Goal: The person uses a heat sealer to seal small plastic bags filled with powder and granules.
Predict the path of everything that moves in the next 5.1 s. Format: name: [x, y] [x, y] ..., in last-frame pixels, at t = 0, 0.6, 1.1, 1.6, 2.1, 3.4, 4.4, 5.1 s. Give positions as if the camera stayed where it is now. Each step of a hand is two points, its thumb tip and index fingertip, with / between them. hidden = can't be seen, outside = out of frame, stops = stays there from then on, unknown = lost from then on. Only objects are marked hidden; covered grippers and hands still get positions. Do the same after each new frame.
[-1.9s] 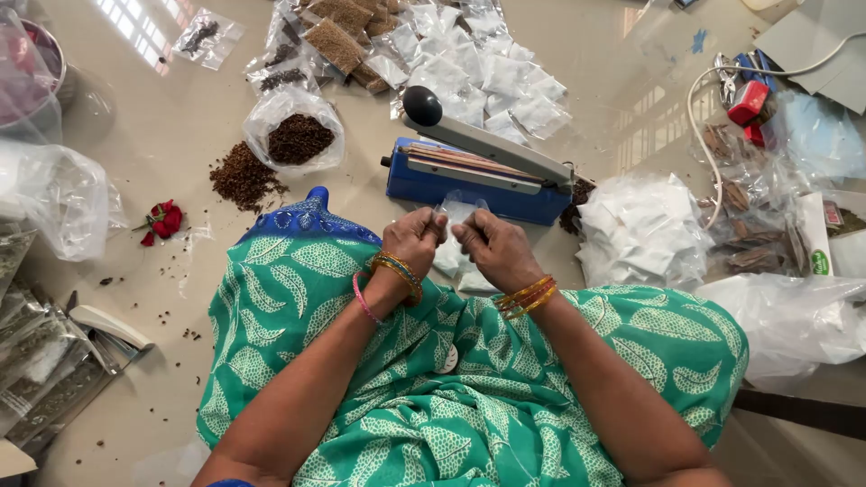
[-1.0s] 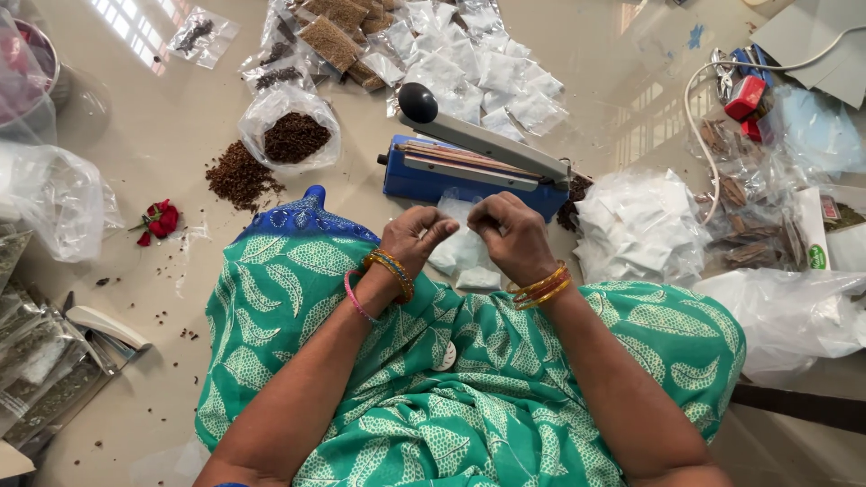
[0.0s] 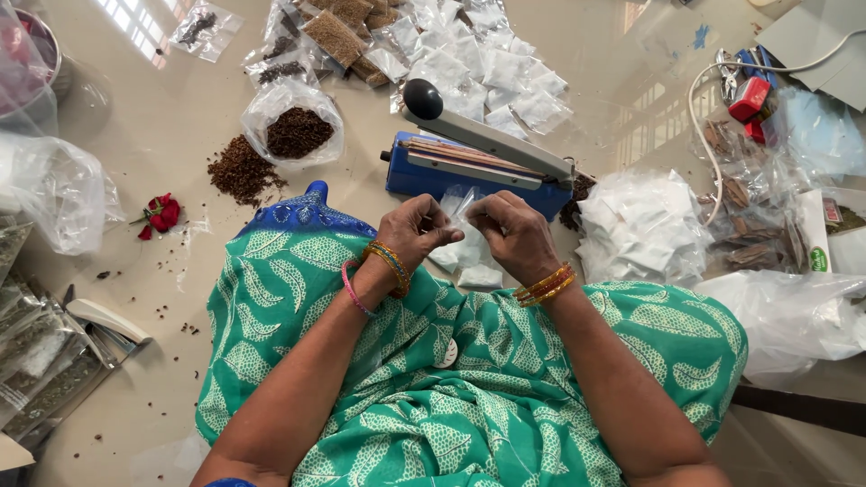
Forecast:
small clear plastic pouch: [459, 211] [461, 212] [460, 214] [462, 206] [460, 207] [439, 198] [450, 208] [451, 211]
left hand: [461, 235]/[439, 228] [448, 206]/[446, 226] [451, 225]/[449, 222] [447, 227]/[441, 226] [474, 222]/[468, 215] [409, 184]/[432, 195] [425, 182]/[442, 197] [421, 181]/[442, 195]
right hand: [476, 224]/[473, 215] [476, 220]/[477, 215] [476, 219]/[480, 216] [455, 254]/[455, 234] [440, 284]/[470, 257] [508, 226]/[512, 226] [500, 208]/[509, 201] [513, 210]/[518, 194]

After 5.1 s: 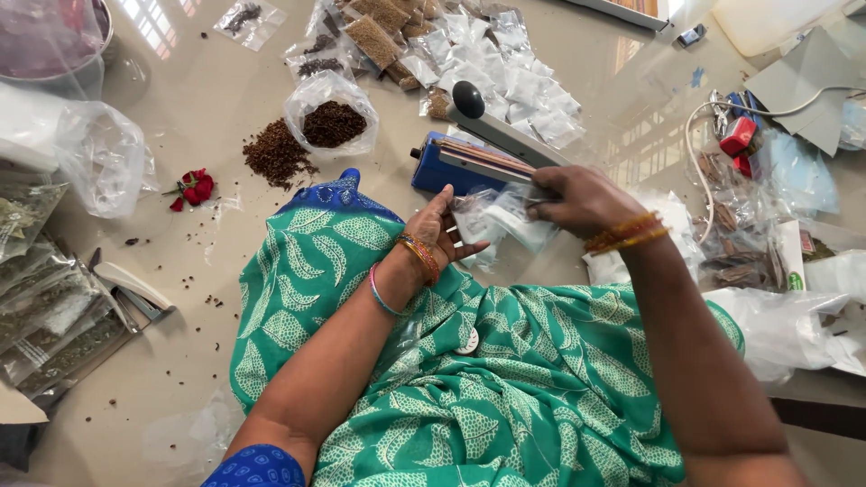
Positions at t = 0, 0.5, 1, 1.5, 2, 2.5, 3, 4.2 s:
small clear plastic pouch: [472, 216] [481, 213] [478, 208] [456, 201] [445, 193] [443, 199] [446, 199] [469, 206]
small bag of white powder: [521, 218] [558, 207] [555, 197] [549, 236] stops
small bag of white powder: hidden hidden hidden hidden hidden [467, 251] [485, 230] [522, 201]
left hand: [448, 185]/[465, 200] [446, 184]/[467, 197] [442, 182]/[476, 192] [415, 183]/[445, 188] [404, 183]/[436, 177] [403, 185]/[433, 182] [404, 185]/[438, 181] [428, 180]/[461, 189]
right hand: [536, 219]/[541, 204] [565, 210]/[570, 205] [558, 202]/[564, 190] [565, 216]/[569, 217] [462, 270]/[483, 268] [459, 255]/[476, 261] [497, 226]/[499, 225] [531, 198]/[527, 174]

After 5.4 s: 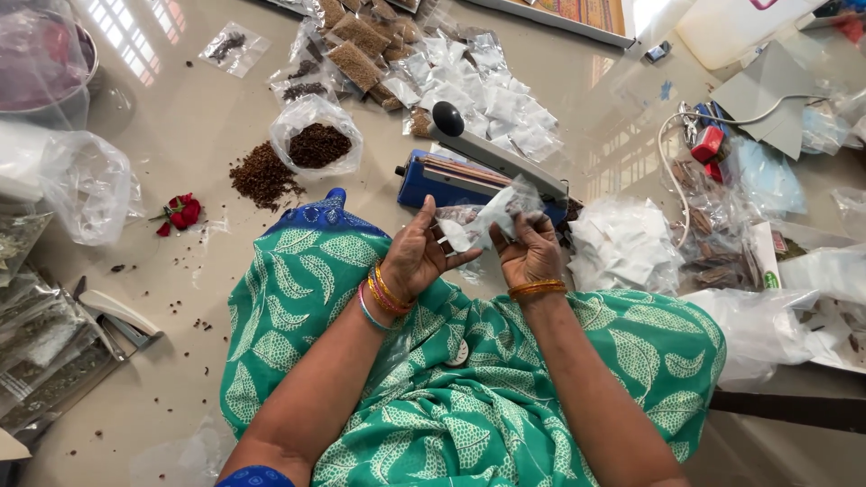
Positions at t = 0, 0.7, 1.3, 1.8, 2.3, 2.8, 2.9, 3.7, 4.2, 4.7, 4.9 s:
small clear plastic pouch: [460, 227] [464, 232] [421, 192] [423, 195] [424, 197] [446, 213] [447, 215] [449, 218] [449, 212] [444, 208] [443, 209]
small bag of white powder: [503, 208] [500, 224] [519, 244] [530, 248] [530, 248] [530, 248] [530, 248] [530, 248] [530, 248] hidden hidden
small bag of white powder: hidden hidden hidden hidden [460, 250] [528, 204] [526, 204] [497, 191] [503, 199] [495, 206] [485, 208]
left hand: [426, 197]/[459, 209] [436, 203]/[469, 219] [383, 192]/[410, 181] [384, 191]/[413, 180] [384, 192]/[415, 183] [410, 194]/[438, 195] [413, 194]/[443, 197] [415, 195]/[447, 198] [415, 195]/[449, 196] [406, 194]/[444, 187] [407, 194]/[447, 190]
right hand: [525, 216]/[532, 217] [501, 226]/[503, 222] [503, 243]/[509, 240] [459, 256]/[462, 258] [465, 246]/[471, 245] [552, 183]/[556, 180] [540, 179]/[543, 176] [512, 176]/[520, 169] [527, 181]/[530, 177] [528, 207]/[530, 201] [517, 213]/[519, 209]

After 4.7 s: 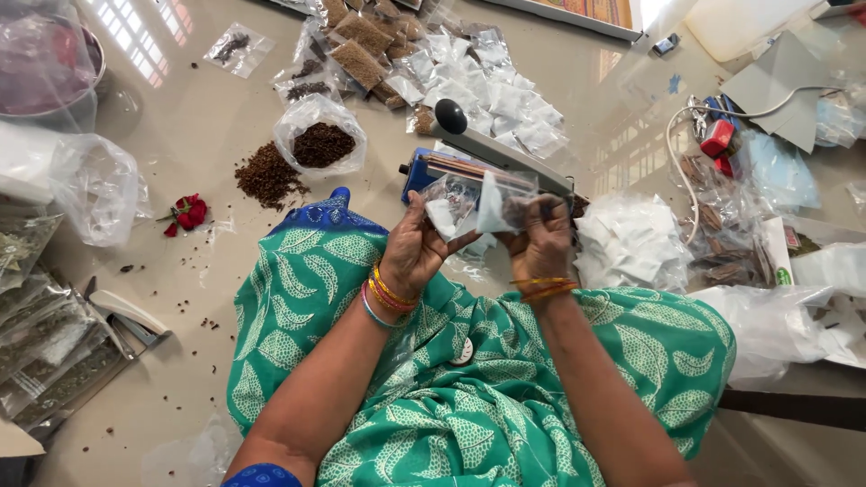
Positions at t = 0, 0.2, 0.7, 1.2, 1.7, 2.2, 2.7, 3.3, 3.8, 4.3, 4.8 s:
small clear plastic pouch: [448, 207] [447, 208] [455, 219] [452, 216] [464, 227] [415, 194] [416, 192] [423, 198] [431, 200] [447, 210] [446, 210]
small bag of white powder: [499, 204] [490, 207] [496, 201] [496, 212] [505, 223] [531, 235] [531, 251] stops
small bag of white powder: hidden hidden hidden hidden hidden hidden [445, 237] [443, 241] [515, 211] [501, 197] [477, 190]
left hand: [410, 193]/[448, 185] [411, 193]/[451, 189] [425, 200]/[465, 202] [417, 194]/[454, 195] [437, 200]/[470, 209] [382, 189]/[408, 177] [383, 191]/[401, 182] [387, 193]/[407, 180] [397, 191]/[421, 180] [415, 194]/[442, 189] [417, 194]/[443, 188]
right hand: [533, 205]/[536, 200] [522, 212]/[524, 208] [522, 212]/[528, 206] [510, 233]/[518, 229] [510, 227]/[526, 207] [538, 232]/[536, 227] [449, 247]/[465, 254] [450, 242]/[457, 248] [544, 207]/[540, 209] [506, 185]/[510, 167] [497, 177]/[492, 161]

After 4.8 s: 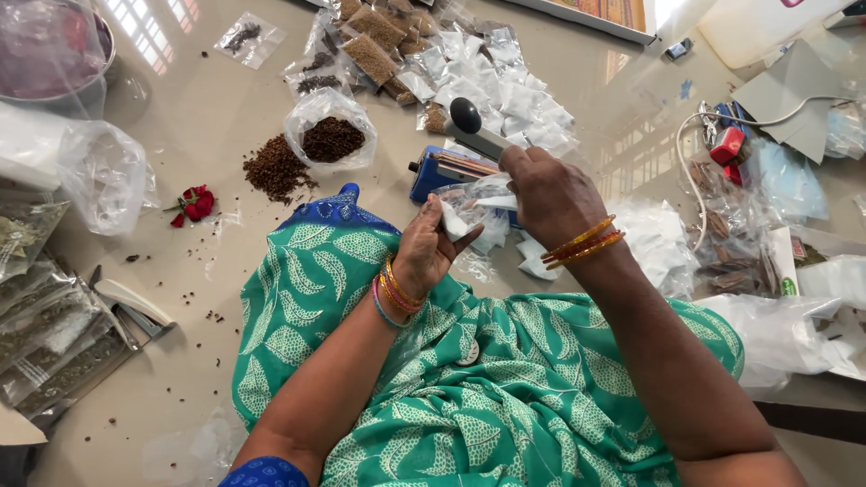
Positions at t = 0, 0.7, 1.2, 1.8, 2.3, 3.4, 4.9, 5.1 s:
small clear plastic pouch: [459, 212] [458, 212] [459, 209] [454, 203] [455, 197] [495, 195] [504, 202] [505, 200]
small bag of white powder: [498, 195] [495, 202] [506, 206] [509, 233] [552, 253] hidden hidden hidden
left hand: [430, 195]/[457, 190] [430, 197]/[457, 191] [430, 196]/[456, 191] [426, 198]/[452, 190] [457, 209]/[456, 194] [486, 179]/[491, 186] [492, 194]/[491, 207] [489, 194]/[489, 203]
right hand: [515, 181]/[511, 165] [514, 190]/[507, 178] [524, 199]/[524, 187] [532, 224]/[527, 225] [500, 211]/[505, 213] [521, 181]/[517, 181] [523, 193]/[524, 205] [540, 195]/[538, 206]

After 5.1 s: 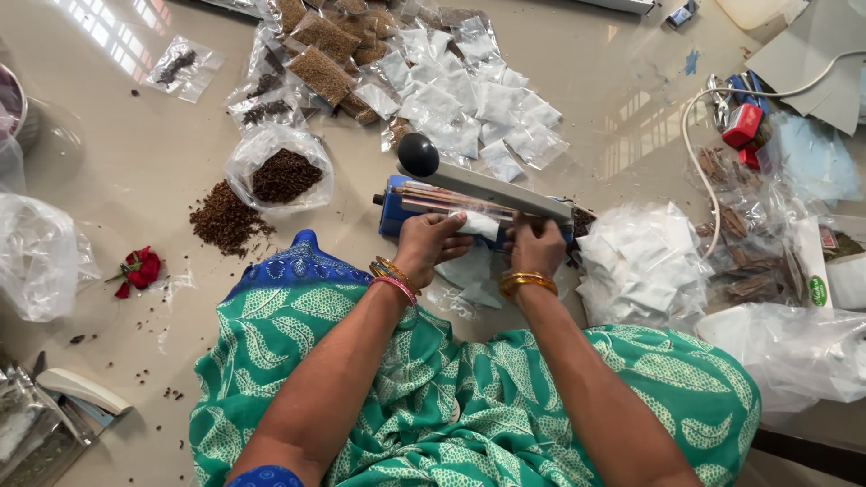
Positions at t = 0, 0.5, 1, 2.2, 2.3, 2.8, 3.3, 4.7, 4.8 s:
small clear plastic pouch: [479, 219] [483, 226] [479, 227] [461, 225] [455, 220] [493, 227] [484, 255] [479, 263] [479, 256]
left hand: [461, 216]/[464, 222] [451, 221]/[450, 219] [446, 221]/[444, 218] [443, 212]/[457, 222] [437, 203]/[455, 217] [470, 229]/[475, 231] [474, 252]/[475, 261] [478, 287]/[477, 255] [480, 276]/[482, 260]
right hand: [515, 210]/[516, 221] [353, 159]/[357, 129] [345, 177]/[362, 169] [461, 241]/[470, 203] [453, 242]/[461, 201] [527, 218]/[529, 234] [508, 244]/[498, 258] [499, 268]/[494, 259] [493, 262]/[496, 253]

